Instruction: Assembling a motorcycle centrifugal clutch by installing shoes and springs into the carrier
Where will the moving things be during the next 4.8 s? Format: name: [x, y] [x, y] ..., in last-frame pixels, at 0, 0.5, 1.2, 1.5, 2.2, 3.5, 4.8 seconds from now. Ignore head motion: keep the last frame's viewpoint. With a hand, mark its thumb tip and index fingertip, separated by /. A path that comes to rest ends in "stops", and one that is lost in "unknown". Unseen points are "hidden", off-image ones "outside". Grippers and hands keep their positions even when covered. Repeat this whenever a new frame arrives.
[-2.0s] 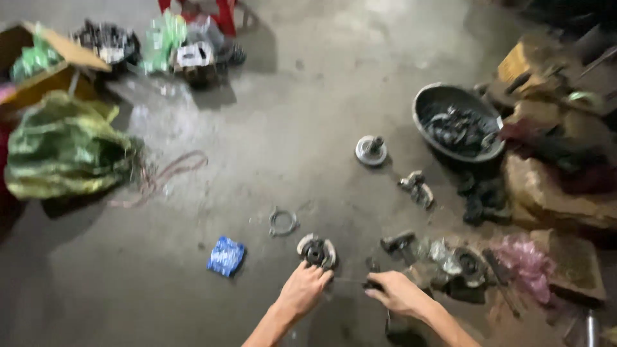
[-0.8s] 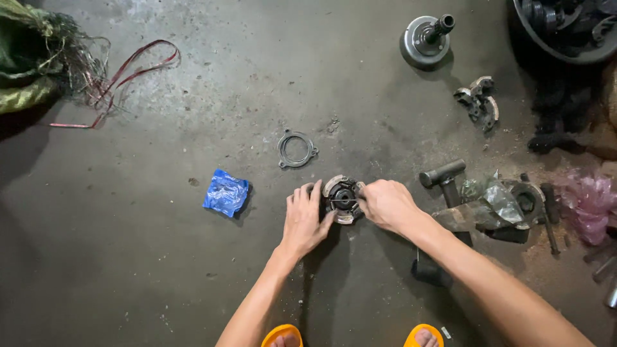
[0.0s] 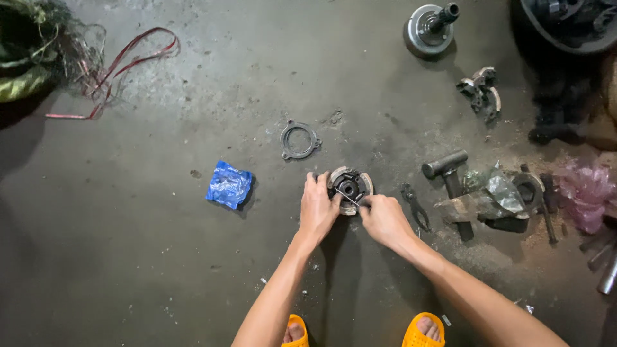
three-shoe centrifugal clutch assembly: [349, 190] [345, 187] [342, 211] [339, 215] [342, 198] [345, 196] [343, 200]
black-handled screwdriver: [359, 204] hidden hidden hidden [328, 152] [352, 207] hidden
left hand: [339, 200]/[328, 177] [334, 198]/[327, 180] [328, 190]/[316, 175] [328, 193]/[318, 181] [333, 197]/[324, 187] [336, 205]/[326, 180] [334, 204]/[330, 186]
right hand: [365, 209]/[361, 211] [350, 214]/[353, 214] [331, 189]/[336, 192] [320, 179]/[325, 181] [335, 139]/[339, 141] [354, 208]/[353, 208] [351, 207]/[352, 213]

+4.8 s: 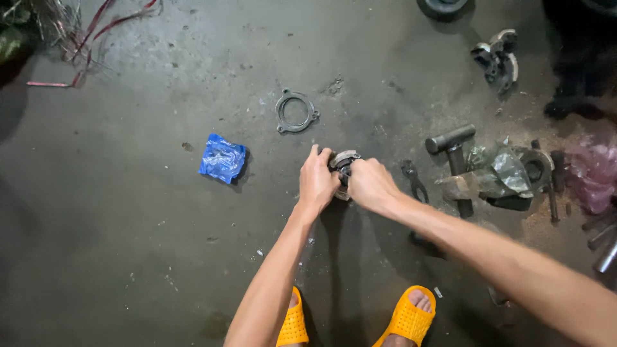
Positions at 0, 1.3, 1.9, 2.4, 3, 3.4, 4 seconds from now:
three-shoe centrifugal clutch assembly: [345, 172] [352, 169] [358, 171] stops
black-handled screwdriver: hidden [387, 166] [367, 179] [366, 174] [365, 180] [360, 180] [357, 180]
left hand: [335, 175]/[332, 156] [357, 188]/[329, 165] [349, 179]/[343, 151] stops
right hand: [354, 179]/[354, 185] [391, 171]/[392, 172] [369, 179]/[371, 181] [371, 178]/[370, 179] [367, 184]/[365, 183] [365, 184]/[361, 182] [360, 185]/[360, 182]

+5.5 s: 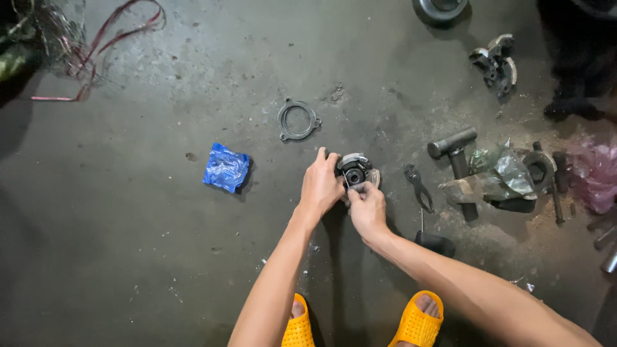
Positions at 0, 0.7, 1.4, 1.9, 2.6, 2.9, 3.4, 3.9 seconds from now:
three-shoe centrifugal clutch assembly: [356, 175] [353, 174] [355, 176] [348, 200] [344, 173] [341, 160] [340, 154] [342, 154]
black-handled screwdriver: [348, 188] [355, 183] [354, 187] [373, 195] [401, 206] [365, 180] [362, 176] [361, 170]
left hand: [340, 181]/[338, 162] [342, 182]/[337, 161] [344, 185]/[335, 168] [343, 182]/[336, 168] [352, 180]/[334, 154] [341, 186]/[319, 158] [349, 170]/[344, 162] [348, 172]/[345, 166]
right hand: [353, 193]/[349, 193] [360, 185]/[358, 188] [360, 189]/[356, 190] [348, 180]/[352, 186] [397, 214]/[401, 214] [369, 185]/[370, 189] [365, 180]/[362, 182] [365, 176]/[366, 183]

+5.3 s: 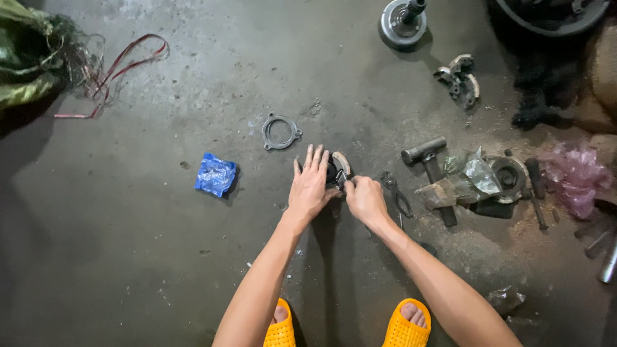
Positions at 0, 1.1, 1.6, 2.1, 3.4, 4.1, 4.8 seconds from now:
black-handled screwdriver: [347, 182] [343, 182] [343, 179] [345, 179] [374, 188] [351, 181] hidden
small metal clutch spring: hidden hidden hidden hidden hidden [271, 202] [302, 196]
left hand: [337, 197]/[325, 153] [337, 195]/[324, 152] [336, 194]/[321, 150] [337, 193]/[321, 150] [310, 258]/[315, 230] [267, 210]/[264, 196] [289, 207]/[289, 192]
right hand: [349, 184]/[349, 191] [344, 188]/[349, 191] [343, 185]/[348, 186] [346, 184]/[351, 183] [368, 188]/[369, 187] [348, 191]/[345, 178] [305, 206]/[303, 189]

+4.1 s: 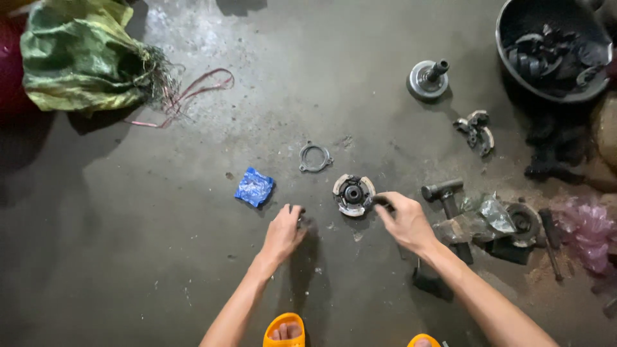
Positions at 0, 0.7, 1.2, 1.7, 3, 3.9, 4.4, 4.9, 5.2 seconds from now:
black-handled screwdriver: [380, 200] hidden hidden hidden hidden [393, 206] [363, 196] stops
small metal clutch spring: [302, 221] [342, 205] [343, 209] [343, 209] [307, 208] stops
left hand: [299, 225]/[299, 212] [335, 209]/[335, 198] [340, 214]/[336, 200] [338, 215]/[337, 210] [357, 221]/[338, 194] [350, 220]/[341, 176] [354, 202]/[350, 193] stops
right hand: [377, 209]/[374, 198] [346, 211]/[345, 198] [350, 211]/[349, 203] [350, 214]/[350, 200] [371, 207]/[370, 185] [389, 214]/[395, 209] [373, 196]/[373, 199] [370, 190]/[371, 197] [368, 190]/[369, 195]

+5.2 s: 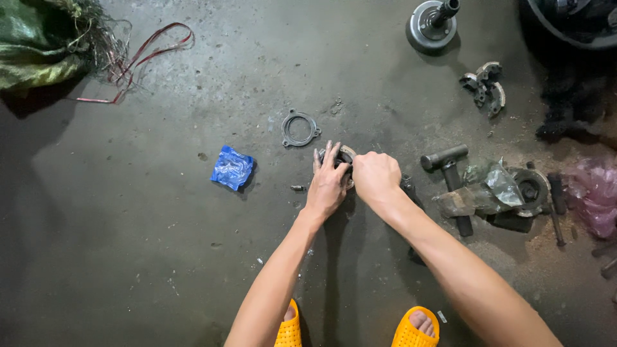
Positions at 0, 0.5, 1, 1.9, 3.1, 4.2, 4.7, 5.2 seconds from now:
three-shoe centrifugal clutch assembly: [340, 164] [342, 165] [343, 163] [341, 168] [338, 179] [346, 180] [329, 167] [334, 170]
black-handled screwdriver: [367, 174] [368, 175] [367, 179] [365, 179] hidden hidden [406, 203] [406, 203]
small metal clutch spring: hidden hidden hidden hidden hidden [358, 178] [374, 169] hidden
left hand: [349, 179]/[346, 169] [348, 178]/[346, 170] [348, 177]/[347, 169] [345, 182]/[345, 153] [344, 199]/[329, 157] [344, 203]/[333, 157] [330, 185]/[320, 143] [319, 183]/[336, 143]
right hand: [367, 166]/[367, 171] [373, 181]/[371, 177] [368, 188]/[364, 182] [368, 185]/[364, 181] [362, 161]/[371, 153] [358, 187]/[360, 182] [357, 179]/[361, 178] [346, 210]/[351, 185]

